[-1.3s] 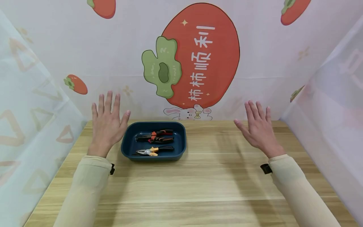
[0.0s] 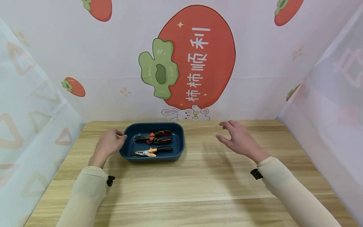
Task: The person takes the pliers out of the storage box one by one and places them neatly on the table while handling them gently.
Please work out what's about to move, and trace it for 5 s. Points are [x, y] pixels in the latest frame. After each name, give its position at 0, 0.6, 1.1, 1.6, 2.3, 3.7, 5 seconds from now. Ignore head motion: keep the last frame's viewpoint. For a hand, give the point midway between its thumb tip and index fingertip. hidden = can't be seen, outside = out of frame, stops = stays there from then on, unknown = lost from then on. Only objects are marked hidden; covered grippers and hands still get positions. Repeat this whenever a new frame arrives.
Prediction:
right hand: [217, 131] [204, 136] [192, 134] [178, 133] [163, 135] [152, 152] [156, 154]

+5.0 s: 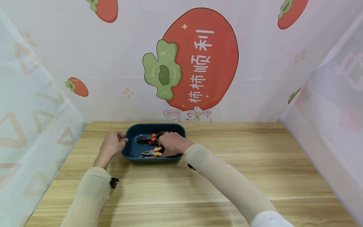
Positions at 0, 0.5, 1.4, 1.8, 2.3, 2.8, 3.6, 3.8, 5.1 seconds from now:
yellow and black combination pliers: [158, 152] [158, 152] [158, 152] [158, 144] [160, 137] [169, 131] [188, 127] [191, 127] [201, 131]
right hand: [158, 154] [157, 154] [160, 152] [157, 148] [160, 141] [169, 135] [187, 132] [190, 132] [198, 138]

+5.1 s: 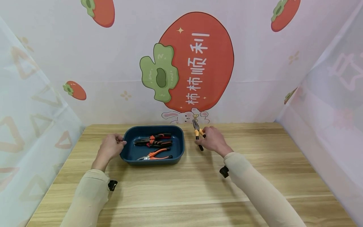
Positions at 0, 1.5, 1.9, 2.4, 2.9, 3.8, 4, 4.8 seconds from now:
yellow and black combination pliers: [199, 132] [198, 139] [198, 139] [199, 140] [198, 139] [198, 139] [196, 148] [196, 148]
right hand: [196, 139] [196, 146] [196, 147] [196, 146] [196, 146] [195, 147] [195, 145] [187, 135]

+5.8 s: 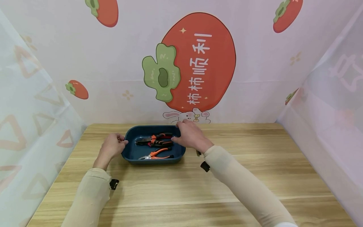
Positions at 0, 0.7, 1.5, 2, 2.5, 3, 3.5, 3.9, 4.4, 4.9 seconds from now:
right hand: [171, 134] [166, 136] [161, 137] [157, 139] [154, 139] [154, 141] [154, 142] [156, 142] stops

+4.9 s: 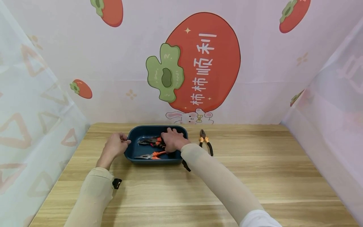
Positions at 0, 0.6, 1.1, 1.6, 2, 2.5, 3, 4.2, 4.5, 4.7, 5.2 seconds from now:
black and orange needle-nose pliers: [159, 141] [159, 141] [159, 135] [158, 133] [160, 131] [164, 129] [171, 130] [195, 131] [201, 131] [205, 131] [212, 133]
right hand: [160, 144] [160, 144] [159, 140] [159, 136] [160, 136] [164, 135] [170, 136] [194, 137] [200, 138] [203, 138] [210, 140]

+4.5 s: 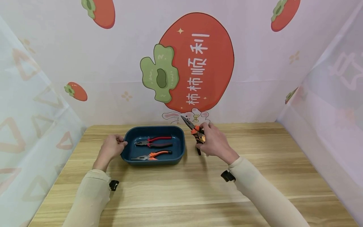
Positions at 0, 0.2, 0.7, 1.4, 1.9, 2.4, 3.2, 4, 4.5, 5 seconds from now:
black and orange needle-nose pliers: [196, 131] [201, 131] [208, 132] [214, 134] [216, 135] [215, 136] stops
right hand: [196, 137] [199, 137] [207, 139] [213, 141] [214, 142] [213, 144] [213, 144] [212, 148] stops

